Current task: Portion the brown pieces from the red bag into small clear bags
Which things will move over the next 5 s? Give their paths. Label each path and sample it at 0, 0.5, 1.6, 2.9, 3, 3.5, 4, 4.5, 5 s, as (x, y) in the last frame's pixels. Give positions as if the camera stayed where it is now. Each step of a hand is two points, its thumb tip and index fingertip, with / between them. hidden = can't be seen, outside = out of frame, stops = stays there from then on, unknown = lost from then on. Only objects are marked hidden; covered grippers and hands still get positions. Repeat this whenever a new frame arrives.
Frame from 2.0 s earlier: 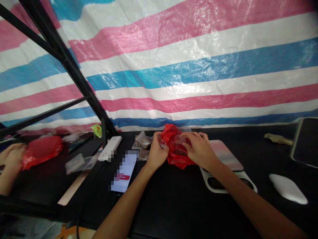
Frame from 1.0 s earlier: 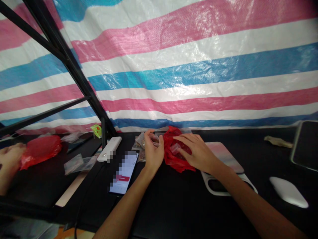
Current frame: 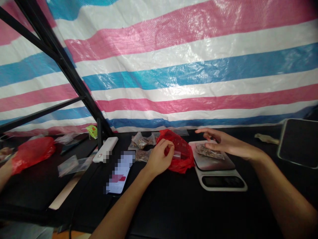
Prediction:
small clear zip bag: (209, 151) (210, 151) (184, 143) (210, 150) (210, 150) (210, 150) (198, 147) (187, 143) (189, 142)
left hand: (173, 147)/(175, 149) (167, 143)/(171, 145) (165, 142)/(169, 144) (165, 142)/(169, 145) (166, 143)/(168, 146) (206, 191)/(198, 181) (194, 168)/(191, 171) (177, 153)/(178, 158) (174, 150)/(174, 156)
right hand: (204, 144)/(196, 133) (208, 140)/(201, 133) (184, 145)/(177, 139) (214, 139)/(200, 130) (212, 137)/(200, 131) (213, 132)/(206, 132) unknown

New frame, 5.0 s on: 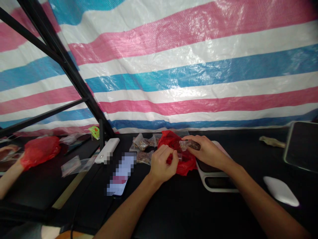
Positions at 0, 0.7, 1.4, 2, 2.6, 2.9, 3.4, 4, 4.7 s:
small clear zip bag: (190, 145) (208, 150) (207, 149) (188, 146) (198, 143) (209, 148) (209, 148) (210, 147) (185, 144)
left hand: (175, 152)/(175, 159) (173, 152)/(173, 159) (172, 150)/(175, 154) (171, 149)/(172, 154) (171, 148)/(171, 155) (172, 149)/(172, 155) (171, 149)/(172, 156) (172, 149)/(172, 156) (181, 152)/(178, 142)
right hand: (189, 147)/(181, 141) (213, 145)/(200, 139) (210, 155)/(198, 138) (188, 147)/(180, 140) (199, 147)/(187, 141) (212, 142)/(199, 136) (216, 143)/(204, 137) (217, 150)/(202, 139) (182, 144)/(181, 135)

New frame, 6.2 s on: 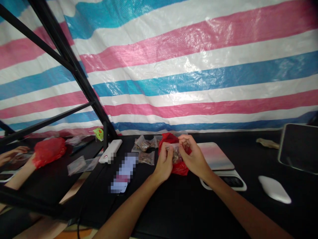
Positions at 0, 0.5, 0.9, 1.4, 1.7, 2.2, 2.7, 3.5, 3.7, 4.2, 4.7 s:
small clear zip bag: (175, 153) (176, 152) (175, 152) (176, 152) (176, 152) (174, 151) (149, 139) (149, 141) stops
left hand: (171, 146)/(174, 146) (172, 147)/(174, 148) (172, 146)/(174, 148) (173, 148)/(175, 149) (170, 146)/(172, 147) (172, 148)/(174, 150) (143, 137)/(144, 137) (155, 143)/(158, 142) (158, 145)/(161, 144) (165, 139)/(165, 136) (161, 142)/(160, 142)
right hand: (179, 145)/(179, 139) (178, 145)/(177, 138) (176, 147)/(176, 138) (176, 146)/(175, 138) (177, 146)/(177, 137) (175, 148)/(174, 139) (182, 141)/(181, 133) (184, 140)/(185, 142) (186, 137)/(185, 138) (176, 152)/(168, 148) (181, 153)/(177, 149)

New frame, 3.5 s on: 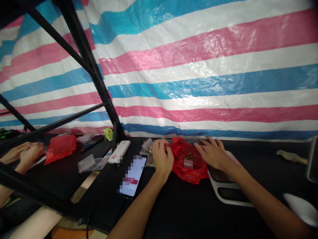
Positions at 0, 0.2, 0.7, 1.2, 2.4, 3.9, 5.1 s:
small clear zip bag: hidden hidden (173, 144) (168, 145) (176, 150) (185, 154) (171, 150)
small clear plastic scoop cup: (188, 163) (188, 163) (188, 163) (191, 158) (192, 160) (189, 149) (191, 162)
left hand: (165, 146)/(168, 145) (168, 148)/(172, 148) (176, 144)/(176, 140) (171, 145)/(170, 145) (184, 156)/(181, 148) (190, 159)/(185, 143) (185, 157)/(174, 148)
right hand: (195, 146)/(195, 148) (197, 143)/(195, 143) (189, 158)/(179, 153) (193, 159)/(188, 155) (192, 159)/(190, 157) (197, 153)/(189, 148) (195, 162)/(186, 159)

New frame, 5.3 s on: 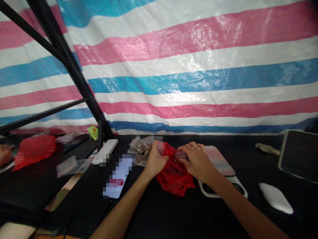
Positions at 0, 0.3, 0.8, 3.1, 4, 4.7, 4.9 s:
red plastic bag: (175, 171) (175, 171) (175, 171) (170, 164) (178, 170) stops
small clear zip bag: (159, 147) (160, 147) (159, 146) (154, 146) (169, 154) stops
small clear plastic scoop cup: (181, 156) (180, 156) (179, 157) (179, 162) (174, 148) (174, 148) (172, 151)
left hand: (171, 155)/(164, 146) (169, 155)/(165, 144) (172, 156)/(165, 143) (162, 146)/(161, 144) (174, 154)/(173, 152) (172, 153)/(172, 152) (173, 155)/(172, 152)
right hand: (182, 158)/(178, 152) (183, 158)/(178, 153) (182, 159)/(176, 154) (180, 165)/(178, 162) (184, 153)/(173, 148) (178, 151)/(177, 145) (180, 154)/(171, 150)

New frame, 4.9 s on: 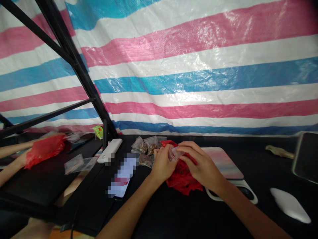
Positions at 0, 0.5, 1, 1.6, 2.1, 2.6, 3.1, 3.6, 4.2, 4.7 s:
small clear zip bag: (172, 155) (170, 150) (170, 154) (216, 162) (215, 160) (215, 160) (197, 152) (183, 162) (186, 162) (186, 160)
small clear plastic scoop cup: (176, 152) (186, 144) (184, 156) (182, 169) (181, 166) hidden hidden hidden hidden hidden
left hand: (177, 156)/(176, 153) (178, 148)/(176, 149) unknown
right hand: (184, 155)/(176, 150) (190, 149)/(183, 141) (175, 165)/(173, 148) (217, 147)/(209, 148) (223, 148)/(213, 145) (220, 158)/(204, 148) (197, 151)/(192, 140) (183, 150)/(184, 152) (185, 149)/(185, 152) (186, 149)/(185, 150)

